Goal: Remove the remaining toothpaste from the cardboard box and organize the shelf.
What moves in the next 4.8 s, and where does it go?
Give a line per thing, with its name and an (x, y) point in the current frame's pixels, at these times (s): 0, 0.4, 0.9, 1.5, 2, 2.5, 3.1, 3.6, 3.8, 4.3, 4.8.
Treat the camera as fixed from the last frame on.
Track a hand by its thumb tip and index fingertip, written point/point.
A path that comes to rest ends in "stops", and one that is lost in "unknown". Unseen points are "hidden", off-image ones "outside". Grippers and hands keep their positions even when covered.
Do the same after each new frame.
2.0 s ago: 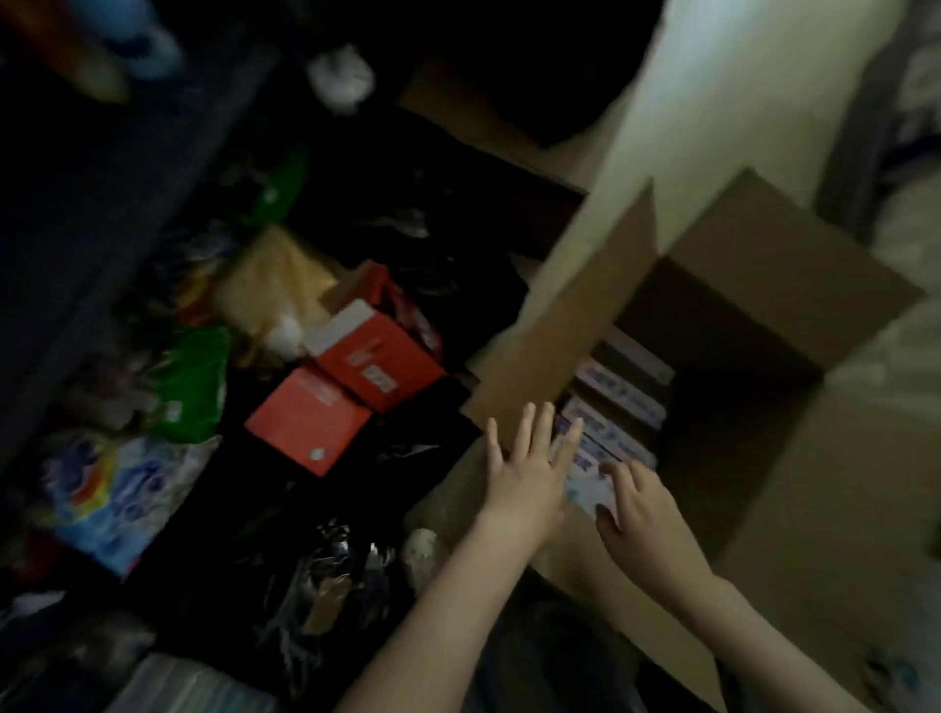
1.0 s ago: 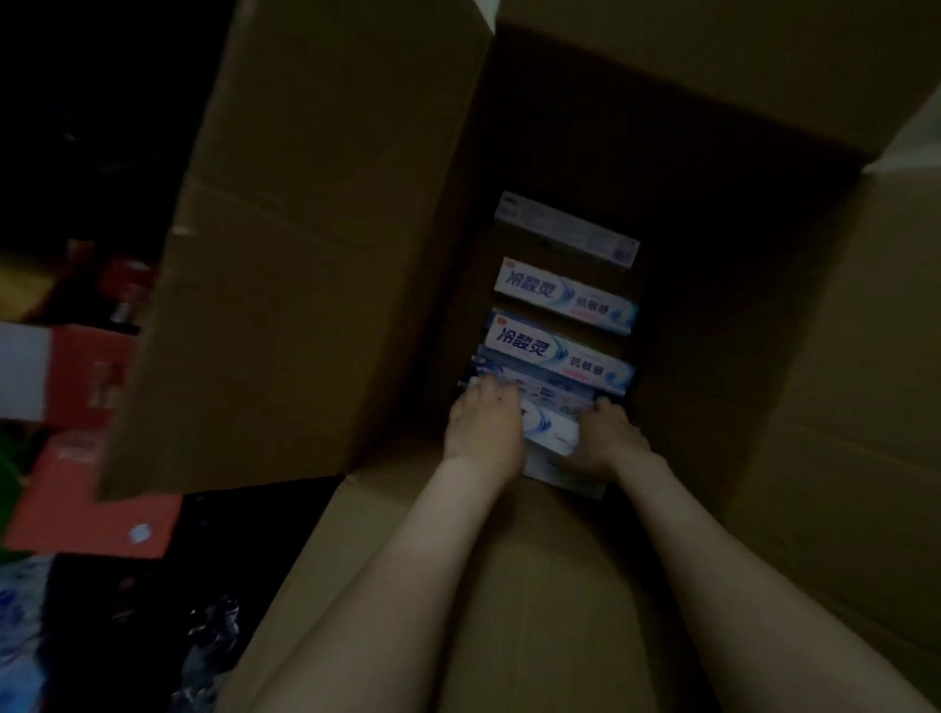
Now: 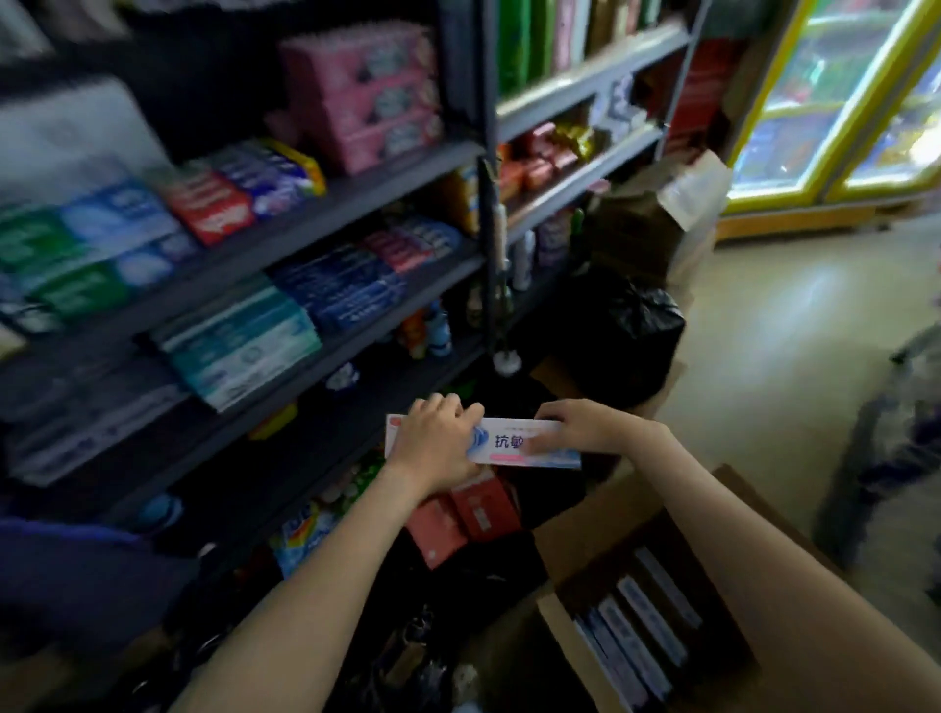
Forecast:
white Lengsuanling toothpaste box: (482, 441) (223, 447) (106, 451) (125, 458) (125, 434) stops
white Lengsuanling toothpaste box: hidden hidden hidden hidden hidden hidden (597, 668) (600, 665) (628, 653) (647, 552) (448, 448)
left hand: (490, 455)/(472, 415) (205, 470)/(192, 415) (99, 513)/(84, 461) (116, 502)/(103, 471) (131, 461)/(95, 423) (427, 508)/(425, 486) (606, 631)/(609, 573) (596, 637)/(608, 622) (609, 614)/(632, 591) (605, 536)/(614, 501) (443, 453)/(427, 448)
right hand: (517, 445)/(533, 434) (257, 435)/(282, 392) (156, 426)/(169, 378) (183, 462)/(156, 422) (182, 446)/(154, 403) (453, 531)/(445, 491) (616, 680)/(626, 668) (603, 678)/(611, 667) (632, 643)/(634, 634) (670, 516)/(651, 544) (504, 405)/(496, 408)

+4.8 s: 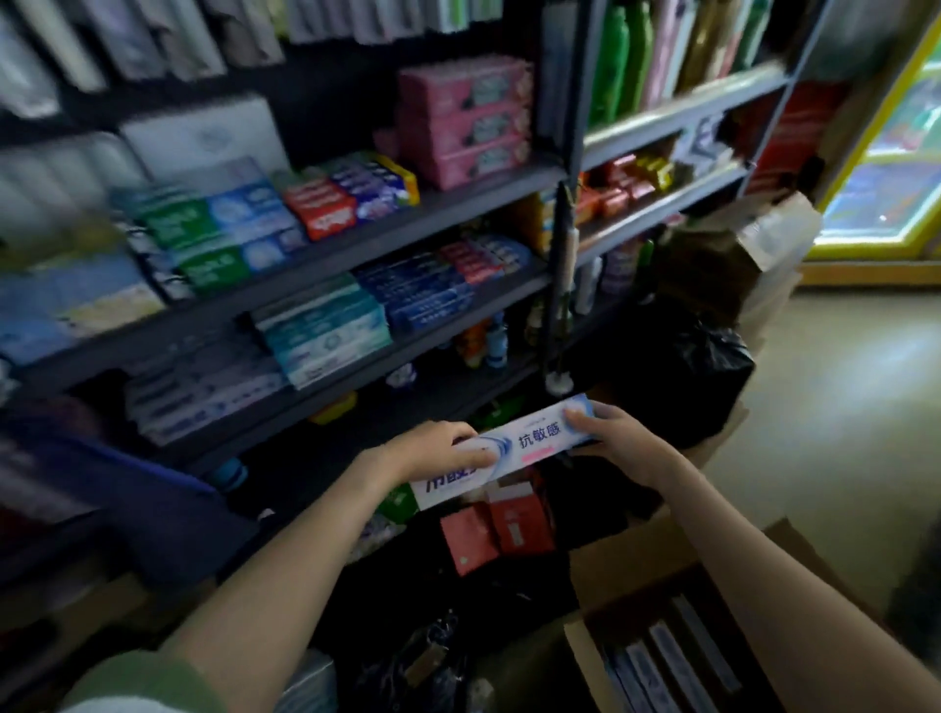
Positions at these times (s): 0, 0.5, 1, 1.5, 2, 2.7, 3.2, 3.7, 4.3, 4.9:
white Lengsuanling toothpaste box: (503, 450) (273, 420) (251, 413) (230, 412) (220, 412) hidden hidden hidden hidden (218, 424)
white Lengsuanling toothpaste box: (653, 679) (653, 679) (653, 679) (653, 679) (653, 679) (653, 679) (653, 679) (668, 691) (678, 585) (372, 433)
left hand: (501, 451)/(484, 446) (241, 446)/(229, 401) (224, 463)/(221, 414) (229, 418)/(200, 402) (229, 410)/(202, 395) (604, 643)/(619, 582) (657, 698)/(677, 648) (632, 677)/(652, 645) (665, 600)/(676, 567) (372, 459)/(361, 400)
right hand: (563, 415)/(554, 417) (319, 402)/(339, 357) (292, 410)/(294, 373) (277, 410)/(252, 384) (261, 416)/(243, 385) (643, 693)/(676, 651) outside/(689, 708) (666, 712)/(676, 698) (696, 616)/(704, 574) (417, 435)/(410, 383)

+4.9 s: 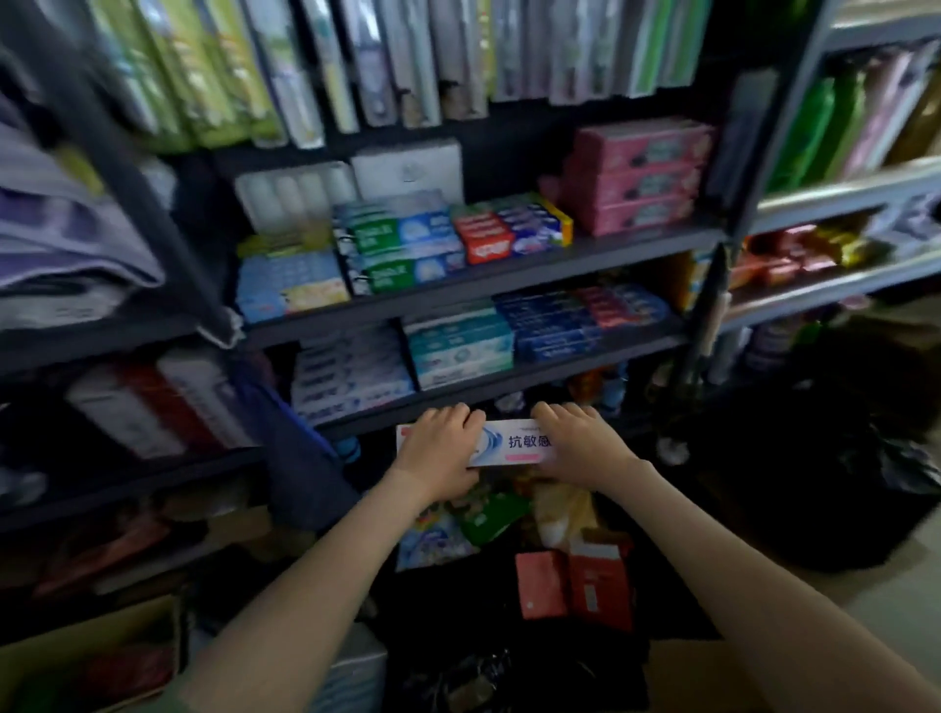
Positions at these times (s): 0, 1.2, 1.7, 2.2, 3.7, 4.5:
white Lengsuanling toothpaste box: (488, 442) (336, 350) (334, 349) (333, 333) stops
blue and pink Crest toothpaste box: hidden hidden hidden hidden outside (663, 552)
left hand: (482, 466)/(484, 410) (325, 392)/(323, 363) (328, 357)/(326, 326) (547, 505)/(551, 482) outside (625, 560)/(626, 518)
right hand: (527, 456)/(530, 406) (380, 369)/(366, 337) (381, 364)/(371, 335) (541, 468)/(541, 456) outside (702, 606)/(706, 545)

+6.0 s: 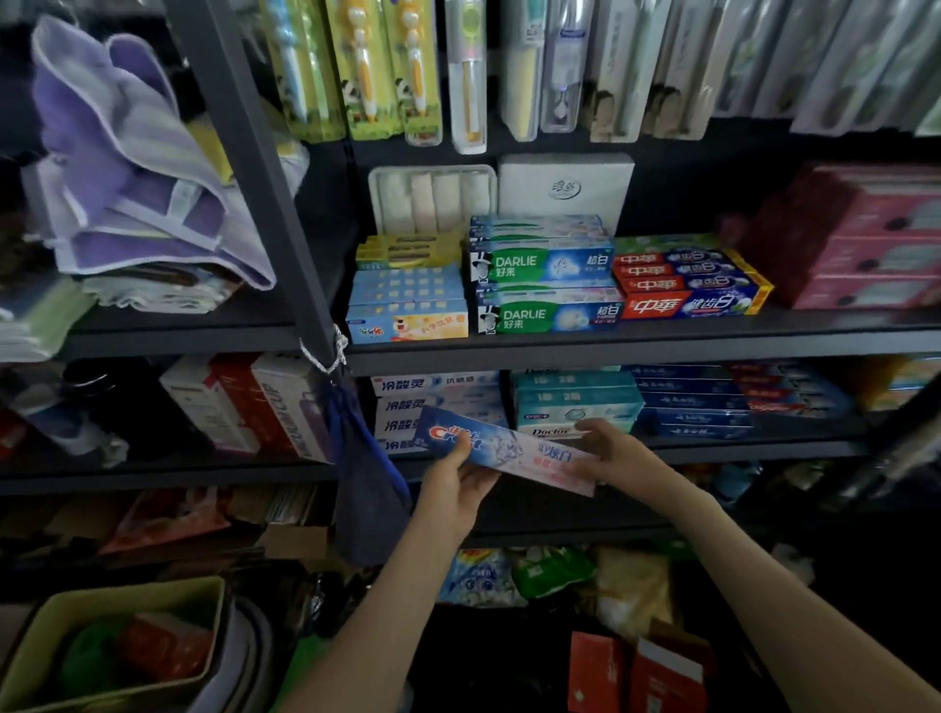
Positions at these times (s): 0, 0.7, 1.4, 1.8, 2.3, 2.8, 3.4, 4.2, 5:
blue and pink Crest toothpaste box: (507, 451) (592, 333) (568, 332) (510, 360) (586, 358) (743, 285) (733, 246) (704, 253) (729, 218)
left hand: (474, 436)/(482, 436) (516, 319)/(483, 307) (479, 332)/(455, 321) (425, 357)/(409, 363) (497, 349)/(484, 338) (642, 285)/(625, 242) (642, 261)/(642, 217) (635, 273)/(631, 237) (654, 226)/(659, 190)
right hand: (557, 467)/(569, 428) (666, 325)/(676, 309) (644, 307)/(641, 328) (589, 334)/(593, 339) (666, 346)/(679, 326) (795, 307)/(826, 266) (781, 255)/(794, 224) (732, 261)/(724, 225) (766, 232)/(761, 200)

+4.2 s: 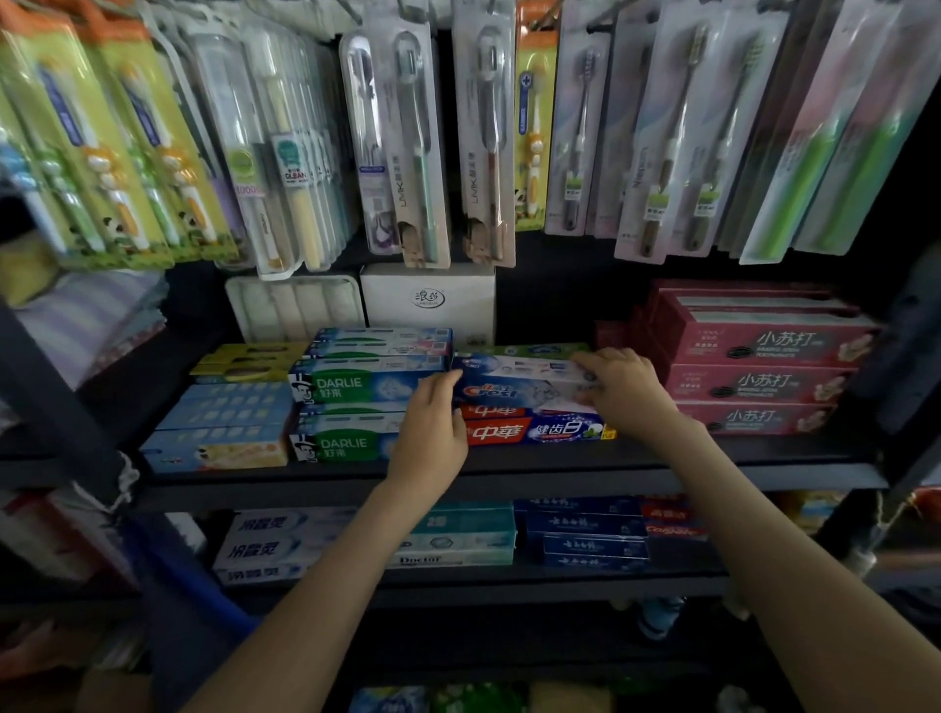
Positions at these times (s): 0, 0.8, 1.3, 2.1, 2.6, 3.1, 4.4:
blue and pink Crest toothpaste box: (529, 382) (545, 349) (527, 333) (527, 342) stops
left hand: (455, 402)/(455, 362) (466, 355)/(474, 316) (463, 355)/(480, 317) (550, 445)/(555, 401) outside outside outside
right hand: (577, 385)/(571, 345) (600, 359)/(597, 323) (575, 330)/(567, 311) (589, 428)/(583, 399) outside outside outside

